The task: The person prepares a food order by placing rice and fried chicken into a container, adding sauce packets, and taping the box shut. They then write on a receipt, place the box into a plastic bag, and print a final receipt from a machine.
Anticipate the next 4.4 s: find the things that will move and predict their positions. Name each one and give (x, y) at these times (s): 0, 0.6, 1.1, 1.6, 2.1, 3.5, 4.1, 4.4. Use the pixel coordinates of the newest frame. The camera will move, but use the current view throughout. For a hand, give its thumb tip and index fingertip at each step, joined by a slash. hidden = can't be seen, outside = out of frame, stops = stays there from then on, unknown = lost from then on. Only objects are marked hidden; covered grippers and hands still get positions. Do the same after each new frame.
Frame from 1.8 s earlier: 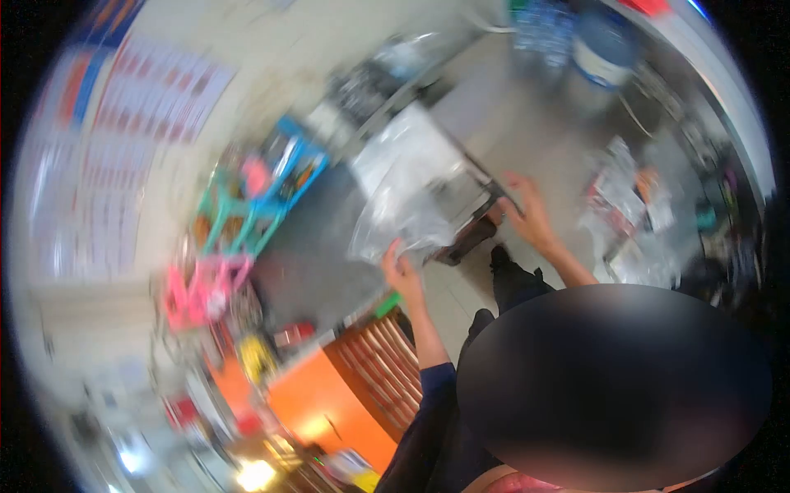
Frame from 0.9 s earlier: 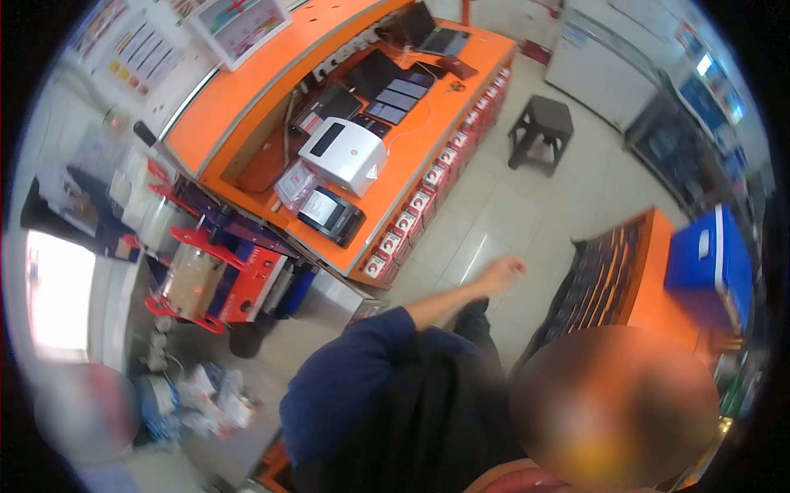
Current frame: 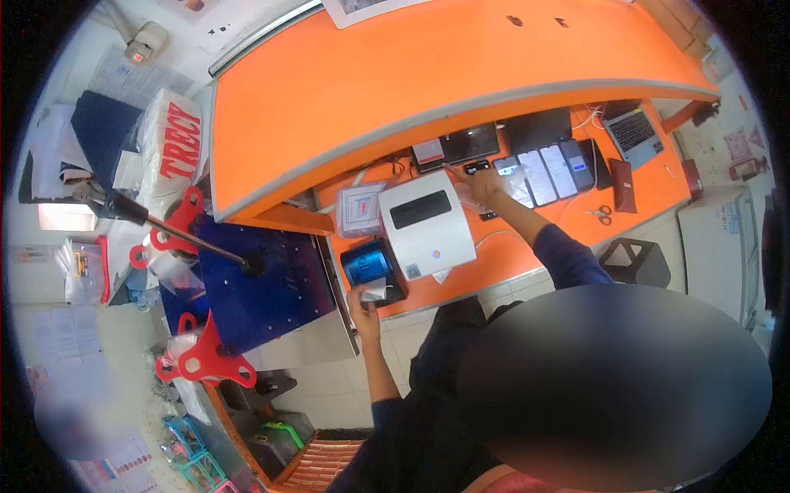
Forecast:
clear plastic bag: (504, 191) (481, 195) (420, 301) (502, 289) (473, 283) (476, 268) (483, 260) (474, 262)
white paper receipt: (373, 290) (367, 294) (381, 291) hidden hidden hidden (454, 258) (445, 259)
left hand: (375, 295)/(366, 283) (361, 304)/(345, 299) (366, 305)/(362, 288) (448, 279)/(440, 274) (443, 268)/(443, 266) (438, 264)/(434, 266) stops
right hand: (471, 181)/(451, 157) (461, 194)/(446, 162) (397, 314)/(394, 306) (490, 290)/(487, 279) (472, 273)/(470, 261) (466, 248)/(478, 243) (480, 228)/(472, 235) (477, 229)/(471, 229)

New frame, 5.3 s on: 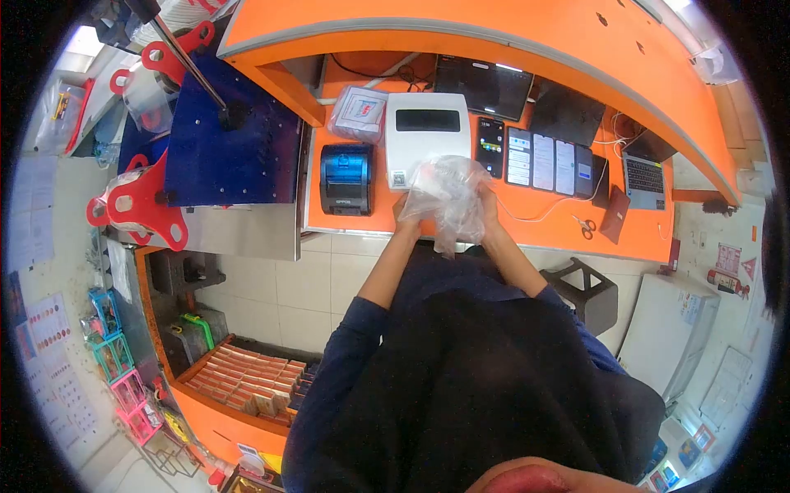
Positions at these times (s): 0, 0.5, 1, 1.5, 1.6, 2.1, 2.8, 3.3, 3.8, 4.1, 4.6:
clear plastic bag: (447, 200) (451, 200) (444, 196) (456, 183) (459, 180) (474, 164) (458, 163) (460, 171) (462, 175) (465, 180) (467, 181)
white paper receipt: (426, 177) (430, 185) hidden hidden hidden hidden (440, 144) (442, 148) (444, 154) (447, 160) (446, 160)
white label printer with hinged lid: (428, 138) (428, 138) (428, 138) hidden hidden hidden (431, 117) (433, 120) (432, 123) (433, 130) (432, 130)
left hand: (429, 189)/(425, 182) (429, 187)/(429, 181) (429, 186)/(431, 181) (557, 197)/(557, 192) (560, 203)/(560, 198) (507, 175)/(506, 167) (414, 194)/(415, 191) (418, 195)/(417, 190) (419, 202)/(421, 193) (422, 206)/(420, 200) (415, 201)/(415, 200)
right hand: (478, 180)/(454, 172) (474, 179)/(466, 179) (483, 174)/(472, 165) (579, 182)/(574, 169) (587, 187)/(581, 173) (562, 166)/(554, 150) (497, 151)/(473, 148) (496, 151)/(473, 151) (499, 152)/(477, 153) (496, 158)/(476, 158) (494, 161)/(476, 159)

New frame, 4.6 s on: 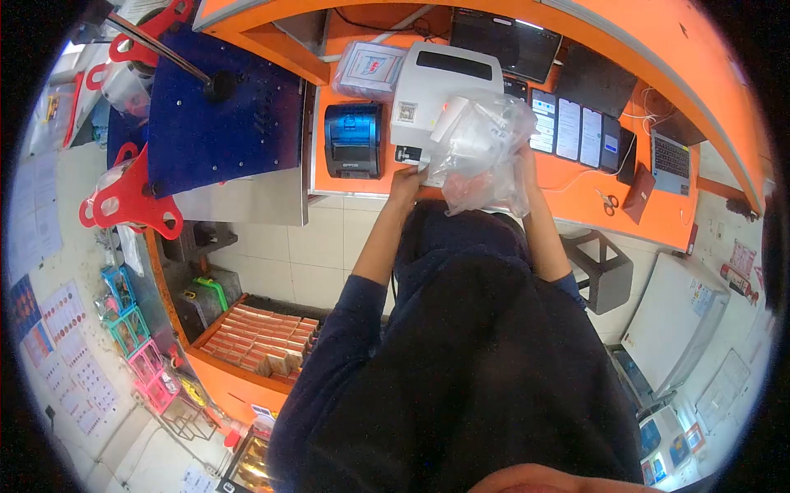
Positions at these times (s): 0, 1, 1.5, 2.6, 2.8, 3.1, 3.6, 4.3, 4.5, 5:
clear plastic bag: (484, 150) (484, 150) (483, 154) (476, 169) (475, 173) (474, 175) (495, 228) (476, 168) (478, 169) (482, 193)
white paper receipt: (462, 127) (462, 125) (458, 128) (451, 142) (448, 147) (447, 149) hidden hidden hidden hidden
white printed label strip: (431, 170) (433, 185) (434, 185) (427, 180) (429, 180) (429, 181) (434, 180) (433, 180) (432, 182) (431, 189)
white label printer with hinged lid: (447, 92) (447, 95) (444, 99) (446, 102) (446, 104) (445, 106) (443, 114) stops
left hand: (428, 167)/(428, 165) (438, 174)/(435, 173) (440, 175)/(436, 169) (427, 171)/(428, 171) (427, 167)/(428, 169) (424, 165)/(425, 168) (425, 170)/(427, 167) (425, 171)/(427, 168) (426, 173)/(427, 169) (444, 185)/(437, 173)
right hand: (515, 131)/(495, 127) (512, 130)/(496, 124) (512, 132)/(493, 128) (515, 143)/(496, 137) (510, 147)/(495, 138) (508, 147)/(492, 140) (491, 188)/(473, 148) (463, 144)/(454, 134) (471, 153)/(441, 135) (498, 174)/(478, 144)

